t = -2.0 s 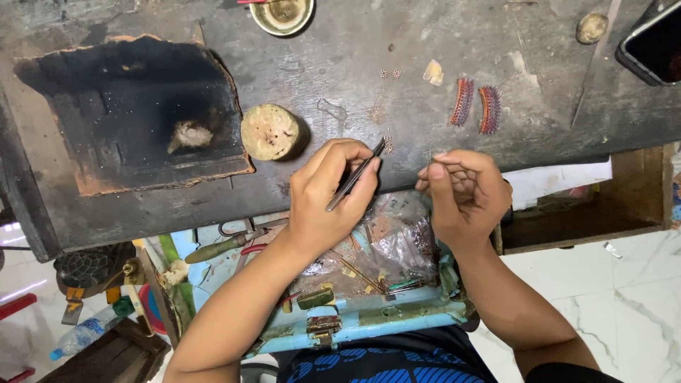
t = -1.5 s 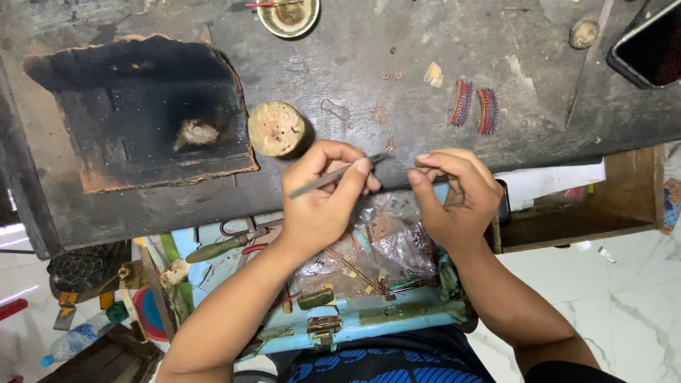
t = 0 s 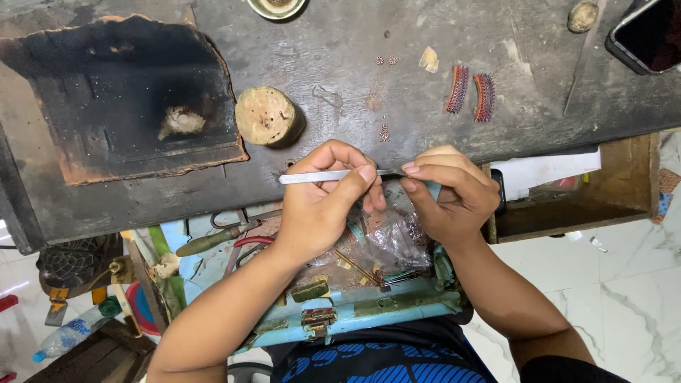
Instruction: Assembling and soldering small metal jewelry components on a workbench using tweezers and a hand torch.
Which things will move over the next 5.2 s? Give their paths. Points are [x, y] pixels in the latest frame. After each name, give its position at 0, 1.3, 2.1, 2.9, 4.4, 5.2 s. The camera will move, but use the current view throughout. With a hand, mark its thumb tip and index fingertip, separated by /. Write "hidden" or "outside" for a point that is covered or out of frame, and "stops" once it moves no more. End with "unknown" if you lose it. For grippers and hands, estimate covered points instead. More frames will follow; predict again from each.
metal tweezers: [340, 176] [338, 175] [361, 180] [353, 176] [329, 169] [335, 173]
left hand: [372, 169]/[369, 168] [369, 168]/[369, 170] [383, 163]/[379, 167] [373, 156]/[369, 158] [361, 160]/[361, 168] [370, 165]/[369, 166]
right hand: [400, 174]/[407, 172] [396, 170]/[409, 165] [423, 148]/[434, 145] [424, 146]/[432, 145] [394, 167]/[406, 166] [396, 171]/[405, 173]

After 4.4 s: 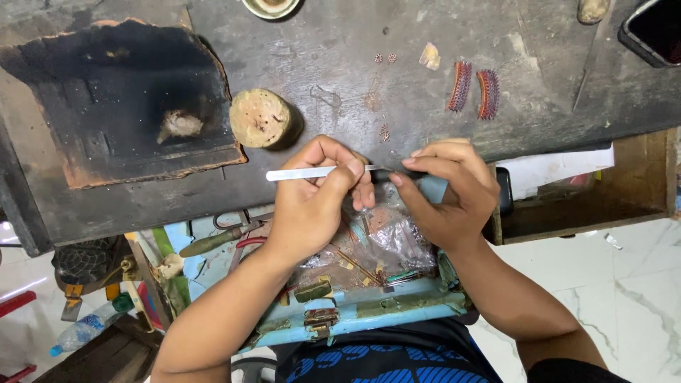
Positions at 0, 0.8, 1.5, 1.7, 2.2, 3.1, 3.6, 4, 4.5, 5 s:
metal tweezers: [325, 171] [332, 175] [333, 173] [332, 176] [360, 189] [361, 191] [351, 174] [357, 174] [335, 170] [340, 172]
left hand: [358, 161]/[357, 169] [367, 166]/[366, 167] [366, 166]/[367, 167] [366, 166]/[366, 170] [381, 166]/[375, 170] [383, 171]/[377, 174] [367, 151]/[362, 155] [375, 152]/[369, 152] [367, 162]/[367, 164] [372, 165]/[371, 166]
right hand: [392, 168]/[405, 167] [394, 171]/[403, 174] [394, 172]/[404, 172] [392, 171]/[404, 170] [430, 152]/[431, 152] [429, 152]/[431, 154] [427, 154]/[428, 156] [424, 154]/[426, 156] [397, 166]/[404, 164] [400, 167]/[406, 169]

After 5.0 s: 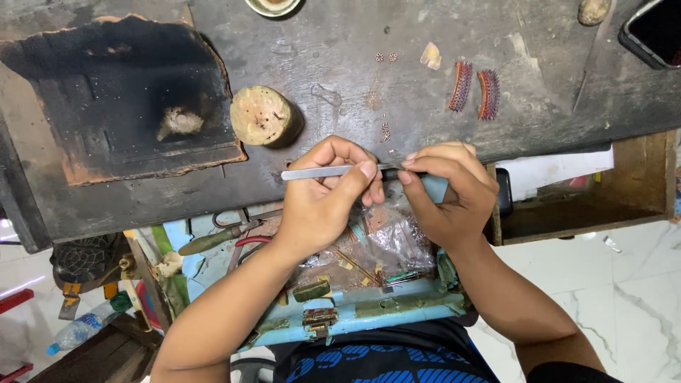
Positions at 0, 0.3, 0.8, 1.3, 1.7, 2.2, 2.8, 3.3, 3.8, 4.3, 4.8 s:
metal tweezers: [340, 170] [339, 171] [340, 171] [340, 169] [340, 170] [348, 178] [355, 181] [352, 173] [352, 173] [345, 172] [351, 163]
left hand: [372, 163]/[372, 165] [370, 163]/[370, 163] [371, 162]/[371, 162] [370, 162]/[370, 162] [371, 162]/[371, 162] [374, 164]/[368, 166] [377, 163]/[373, 168] [374, 158]/[369, 160] [376, 160]/[371, 162] [363, 152]/[361, 154] [367, 145]/[365, 147]
right hand: [401, 166]/[406, 168] [403, 164]/[408, 166] [397, 163]/[405, 166] [395, 166]/[410, 162] [399, 164]/[407, 166] [422, 155]/[422, 155] stops

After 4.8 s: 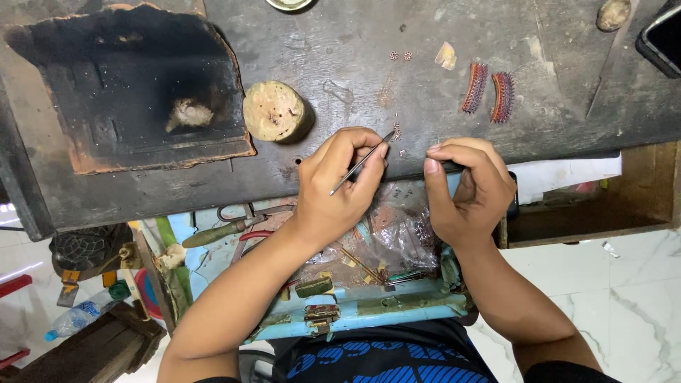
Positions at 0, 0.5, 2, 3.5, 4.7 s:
metal tweezers: [363, 162] [358, 163] [347, 174] [374, 193] [361, 161]
left hand: [381, 144]/[378, 146] [378, 144]/[374, 146] [381, 169]/[379, 166] [399, 177]/[395, 178] [380, 143]/[378, 143]
right hand: [433, 156]/[432, 155] [432, 155]/[431, 156] [413, 170]/[416, 167] [450, 158]/[434, 158] [448, 158]/[431, 157]

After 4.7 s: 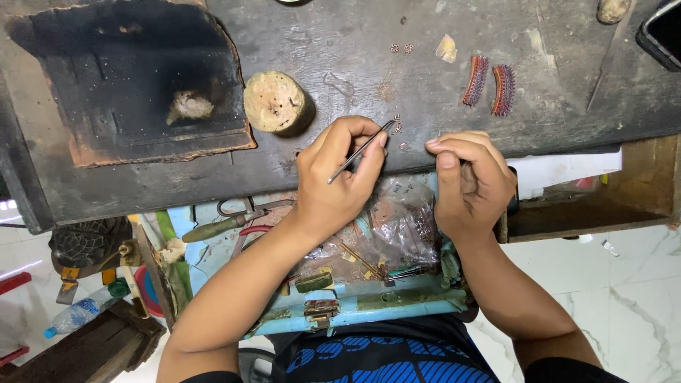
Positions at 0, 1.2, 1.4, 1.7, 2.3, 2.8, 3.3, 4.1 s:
metal tweezers: [361, 152] [350, 159] [348, 160] [350, 162] [351, 163] [367, 177] [372, 175] [366, 173]
left hand: [380, 135]/[378, 134] [378, 151]/[382, 153] [381, 153]/[383, 155] [383, 156]/[385, 156] [385, 159]/[385, 157] [395, 162]/[391, 164] [399, 161]/[397, 160] [391, 157]/[389, 159]
right hand: [448, 149]/[431, 150] [409, 154]/[417, 150] [406, 156]/[413, 155] [410, 157]/[414, 159] [412, 158]/[415, 158] [444, 147]/[440, 144] stops

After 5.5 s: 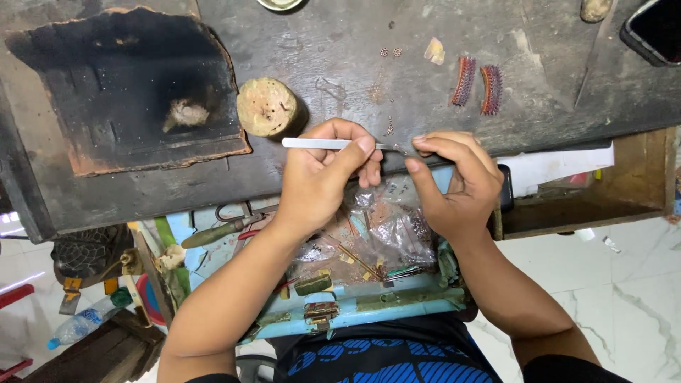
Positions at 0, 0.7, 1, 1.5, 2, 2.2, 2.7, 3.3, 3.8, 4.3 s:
metal tweezers: [340, 145] [339, 155] [342, 158] [343, 158] [338, 148] [335, 148] [351, 169] [359, 169] [368, 193] [369, 192]
left hand: [369, 143]/[373, 145] [372, 148]/[374, 146] [374, 153]/[378, 149] [375, 152]/[379, 150] [365, 143]/[370, 145] [363, 141]/[368, 144] [383, 157]/[381, 156] [387, 156]/[385, 158] [390, 176]/[389, 173] [390, 172]/[389, 170]
right hand: [408, 151]/[417, 148] [408, 156]/[413, 156] [409, 156]/[412, 156] [408, 156]/[411, 156] [401, 161]/[409, 155] [402, 161]/[412, 155] [432, 147]/[428, 148] stops

